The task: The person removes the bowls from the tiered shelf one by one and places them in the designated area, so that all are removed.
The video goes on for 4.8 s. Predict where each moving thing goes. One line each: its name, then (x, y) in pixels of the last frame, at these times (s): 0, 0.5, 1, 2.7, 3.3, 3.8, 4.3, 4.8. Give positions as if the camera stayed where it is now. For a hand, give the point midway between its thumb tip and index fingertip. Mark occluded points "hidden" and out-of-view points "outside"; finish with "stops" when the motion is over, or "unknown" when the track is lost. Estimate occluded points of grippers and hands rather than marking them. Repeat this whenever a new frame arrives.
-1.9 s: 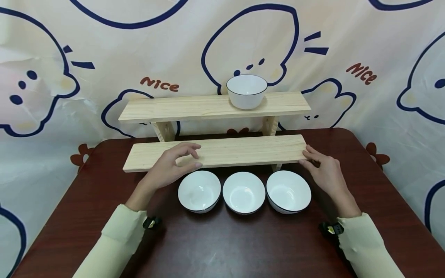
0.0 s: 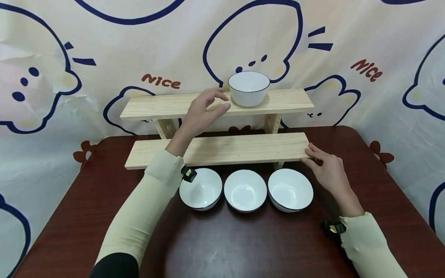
white bowl with dark rim: (249, 88) (249, 88) (249, 88) (250, 88) (247, 90) (240, 92) (231, 95) (221, 97)
left hand: (224, 103) (226, 97) (230, 93) (238, 93) (235, 95) (227, 97) (218, 99) (207, 103)

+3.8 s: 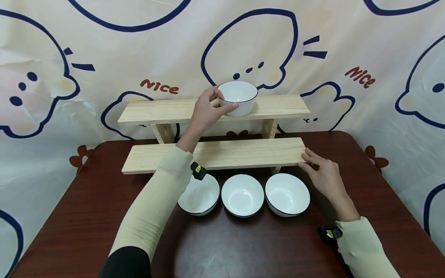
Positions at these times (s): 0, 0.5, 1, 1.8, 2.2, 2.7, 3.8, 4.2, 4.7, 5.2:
white bowl with dark rim: (237, 97) (229, 100) (219, 102) (209, 106) (202, 109) (192, 116) (174, 139) (164, 149) (158, 160) (154, 172)
left hand: (225, 102) (216, 104) (205, 108) (194, 114) (188, 119) (177, 126) (157, 150) (146, 159) (137, 170) (133, 185)

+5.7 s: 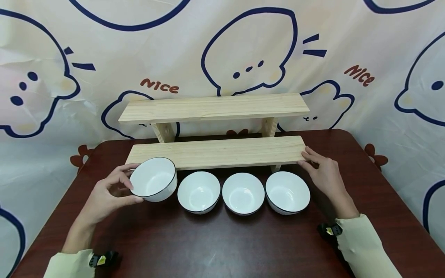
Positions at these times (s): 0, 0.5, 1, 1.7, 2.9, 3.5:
white bowl with dark rim: (154, 179) (155, 185) (155, 190) (156, 193) stops
left hand: (134, 193) (136, 200) (137, 205) (137, 207) (138, 211) (141, 199)

